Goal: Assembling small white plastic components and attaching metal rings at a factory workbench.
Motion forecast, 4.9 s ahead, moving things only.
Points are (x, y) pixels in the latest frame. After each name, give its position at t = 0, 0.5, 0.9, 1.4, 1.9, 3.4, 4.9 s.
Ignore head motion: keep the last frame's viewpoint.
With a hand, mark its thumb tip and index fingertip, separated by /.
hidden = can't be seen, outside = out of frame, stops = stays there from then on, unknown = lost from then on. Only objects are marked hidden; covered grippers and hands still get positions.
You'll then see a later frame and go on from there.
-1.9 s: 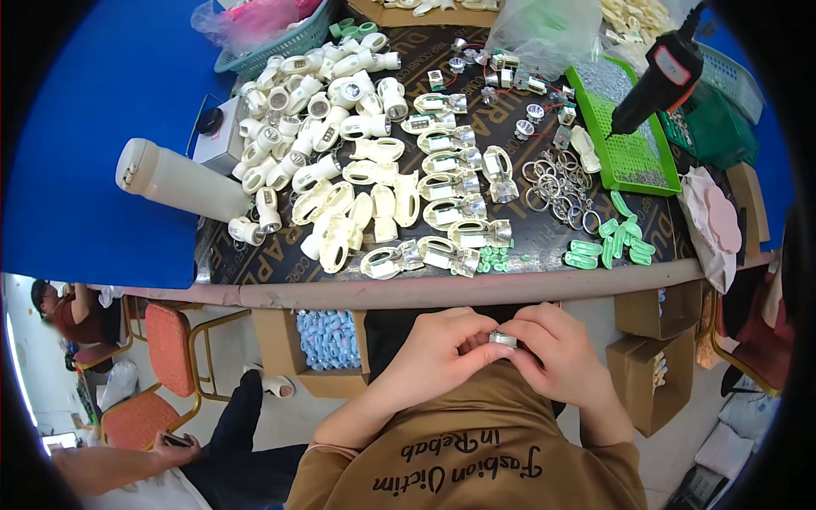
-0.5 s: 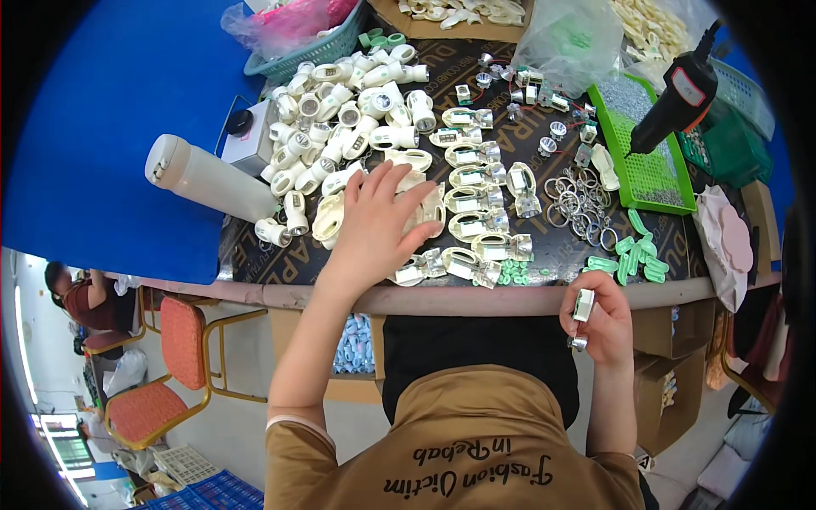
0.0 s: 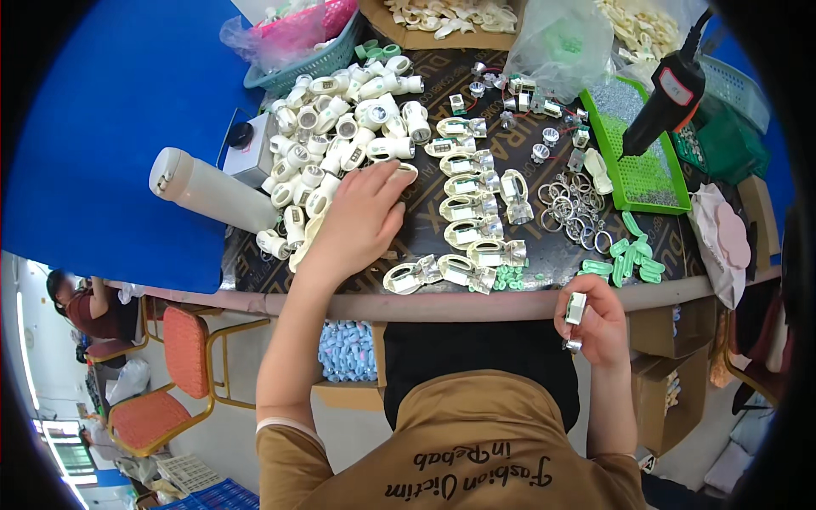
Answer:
bunch of cream plastic shell halves: (347, 217) (327, 217) (330, 223) (330, 223) (330, 223) (310, 216) (327, 223)
white plastic shell half: (598, 172) (598, 172) (598, 172) (602, 171) (591, 141) hidden hidden
left hand: (393, 210)/(404, 178) (373, 214)/(360, 186) (450, 190)/(457, 180) (569, 171)/(580, 164) (584, 136)/(594, 140) (378, 200)/(369, 178) (366, 240)/(375, 231)
right hand: (591, 312)/(567, 291) (584, 314)/(562, 291) (573, 318)/(557, 295) (573, 317)/(554, 295) (584, 317)/(562, 293) (579, 310)/(579, 283) (507, 122)/(492, 100)

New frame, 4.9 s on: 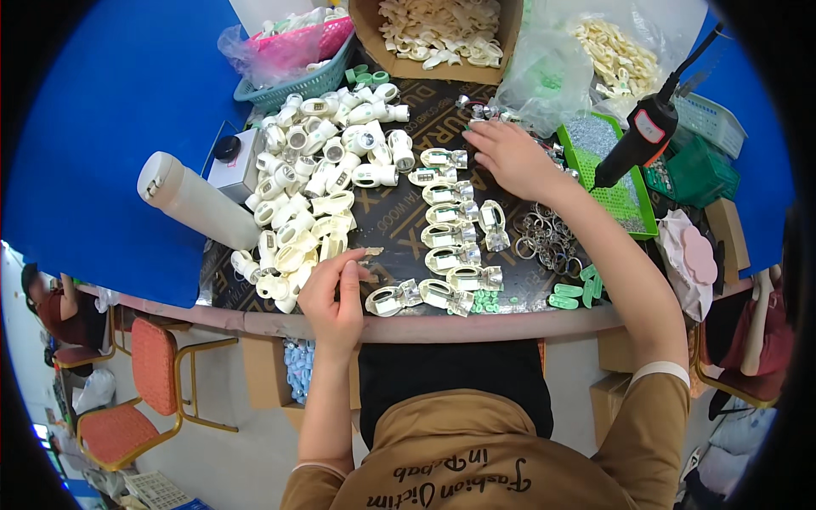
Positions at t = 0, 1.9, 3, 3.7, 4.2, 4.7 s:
white flashlight body with LED module: (444, 158) (473, 440) (455, 316) (460, 318) (476, 315) (477, 310)
left hand: (351, 262)/(360, 254) (465, 428)/(499, 407) (444, 337)/(422, 303) (453, 342)/(429, 306) (469, 345)/(451, 319) (457, 343)/(440, 313)
right hand: (488, 153)/(475, 132) (520, 403)/(495, 381) (533, 305)/(526, 295) (535, 301)/(529, 293) (496, 341)/(502, 326) (490, 337)/(477, 319)

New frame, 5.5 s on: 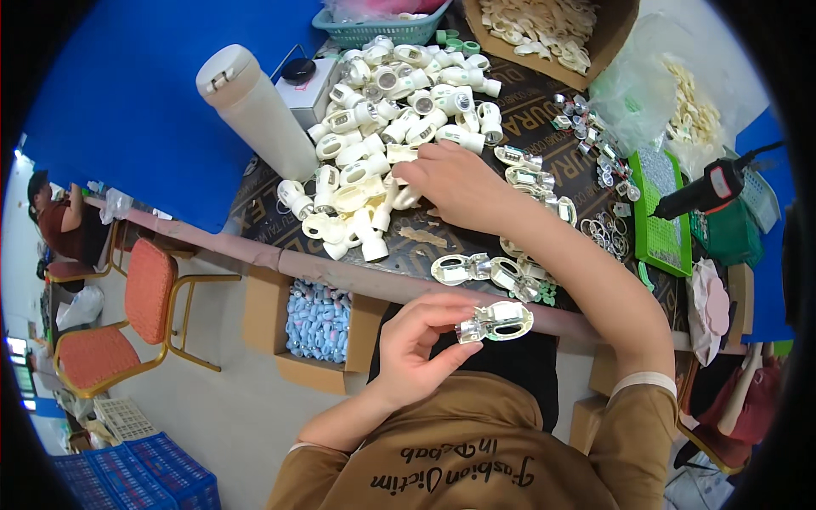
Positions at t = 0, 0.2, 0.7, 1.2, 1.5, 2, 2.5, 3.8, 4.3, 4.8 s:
white flashlight body with LED module: (496, 323) (480, 294) (512, 276) (520, 276) (536, 290) (540, 302) (548, 301) (548, 313) (554, 312) (558, 314)
white plastic cover shell: (409, 194) (488, 175) (609, 319) (590, 322) (592, 325) (563, 297) (558, 296) (552, 308) (557, 309) (562, 310)
left hand: (473, 351)/(467, 315) (460, 322)/(450, 287) (490, 302)/(482, 269) (498, 299)/(490, 265) (511, 318)/(506, 279) (527, 330)/(521, 266) (530, 330)/(523, 263) (547, 337)/(536, 284) (553, 340)/(539, 286) (549, 325)/(560, 300)
right hand: (438, 193)/(409, 175) (501, 202)/(485, 152) (600, 326)/(608, 313) (587, 339)/(592, 311) (602, 344)/(597, 318) (591, 307)/(582, 289) (590, 304)/(574, 286) (568, 311)/(559, 283) (566, 310)/(561, 287) (574, 313)/(570, 289)

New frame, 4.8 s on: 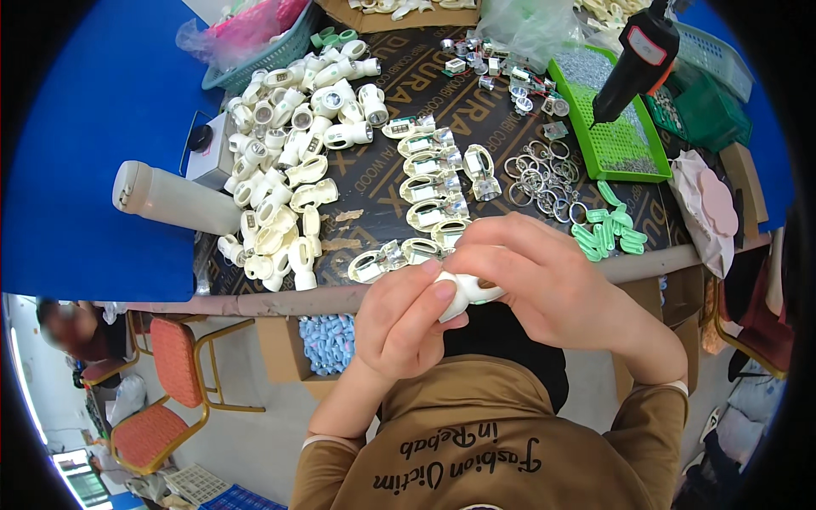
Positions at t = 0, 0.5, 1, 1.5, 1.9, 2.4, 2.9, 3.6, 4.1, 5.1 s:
white flashlight body with LED module: (464, 293) (455, 354) (452, 338) (455, 294) (465, 280) (449, 281) (453, 296) (459, 303) (461, 310) (461, 314)
white plastic cover shell: (464, 289) (453, 354) (453, 337) (455, 293) (465, 279) (449, 281) (453, 297) (459, 303) (460, 313) (461, 314)
metal key ring with short chain: hidden hidden hidden (576, 217) (541, 279) (535, 289) (506, 312) (504, 292) (491, 302) (487, 295)
left hand: (467, 305)/(449, 281) (447, 332)/(468, 282) (455, 339)/(479, 314) (482, 316)/(476, 274) (495, 290)/(485, 256) (494, 299)/(466, 255) (484, 318)/(465, 261) (432, 294)/(478, 265) (447, 319)/(474, 273) (440, 299)/(476, 278)
right hand: (497, 283)/(461, 264) (482, 343)/(449, 329) (594, 185)/(587, 175) (580, 208)/(589, 214) (552, 267)/(555, 271) (541, 291)/(542, 281) (493, 322)/(493, 306) (520, 298)/(523, 294) (502, 318)/(509, 313) (496, 310)/(499, 295)

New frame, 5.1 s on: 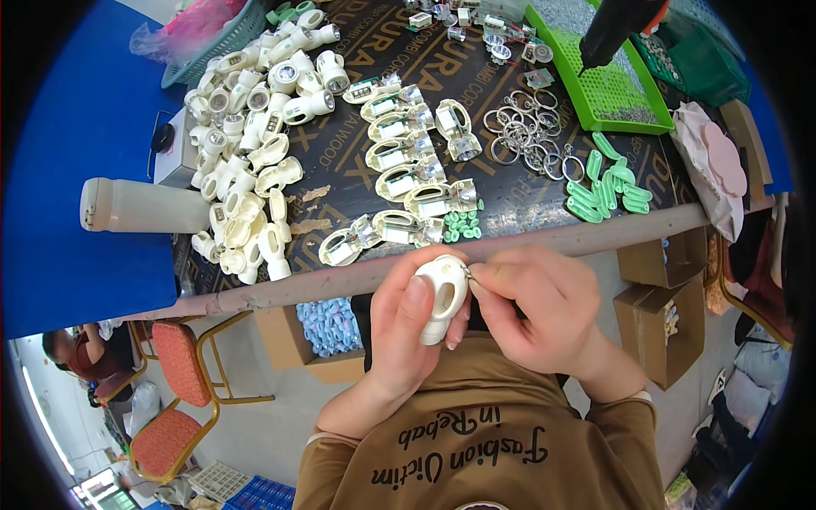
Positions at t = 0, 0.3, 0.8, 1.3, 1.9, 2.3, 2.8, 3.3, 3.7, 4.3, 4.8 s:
white flashlight body with LED module: (441, 296) (444, 295) (436, 298) (467, 291) (474, 308) (483, 282) (244, 144) (189, 101) hidden hidden hidden
white plastic cover shell: (441, 296) (444, 295) (436, 298) (465, 300) (471, 316) (483, 282) (244, 144) (189, 101) hidden hidden hidden
metal key ring with short chain: (471, 272) (476, 269) (471, 276) (490, 286) (512, 299) (527, 307) hidden hidden hidden hidden hidden
white flashlight body with LED module: (349, 241) (349, 241) (349, 241) (349, 241) (349, 241) (349, 241) (349, 241) (349, 241) (347, 245) (341, 284) (417, 316)
left hand: (412, 282)/(458, 251) (429, 289)/(470, 255) (436, 298)/(453, 258) (464, 327)/(450, 265) (469, 322)/(459, 288) (470, 316)/(473, 262) (231, 173)/(228, 148) (195, 102)/(175, 88) (333, 245)/(326, 218) (357, 289)/(350, 231) (431, 329)/(424, 289)
right hand: (484, 288)/(484, 273) (485, 295)/(492, 267) (487, 293)/(483, 272) (485, 314)/(485, 268) (484, 314)/(480, 280) (500, 261)/(485, 246) (514, 279)/(507, 235) (518, 254)/(510, 240) (515, 254)/(510, 244) (539, 236)/(534, 229) (518, 233)/(515, 223)

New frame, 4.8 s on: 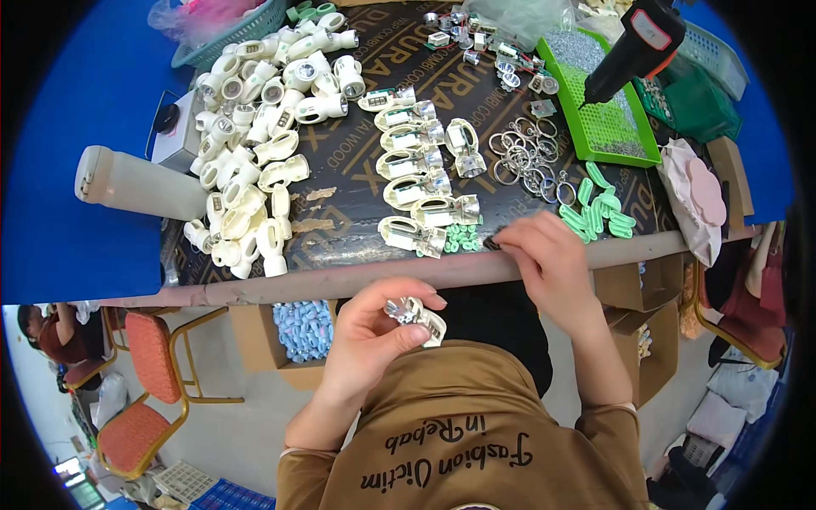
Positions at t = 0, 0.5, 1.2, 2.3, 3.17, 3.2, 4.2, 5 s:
white flashlight body with LED module: (417, 320) (425, 300) (447, 266) (451, 268) (366, 285) (365, 285) (424, 247) (455, 260)
white plastic cover shell: (284, 172) (284, 172) (284, 172) (284, 172) (271, 178) (272, 175) (517, 272) (478, 249)
left hand: (429, 333)/(425, 294) (412, 296)/(412, 280) (433, 294)/(420, 263) (453, 322)/(428, 288) (354, 314)/(336, 294) (354, 315)/(334, 295) (397, 282)/(373, 257) (456, 305)/(409, 244)
right hand: (511, 249)/(509, 239) (490, 226)/(491, 216) (476, 293)/(473, 279) (486, 307)/(478, 278) (307, 185)/(293, 178) (308, 181)/(294, 174) (533, 285)/(511, 253) (514, 274)/(504, 229)

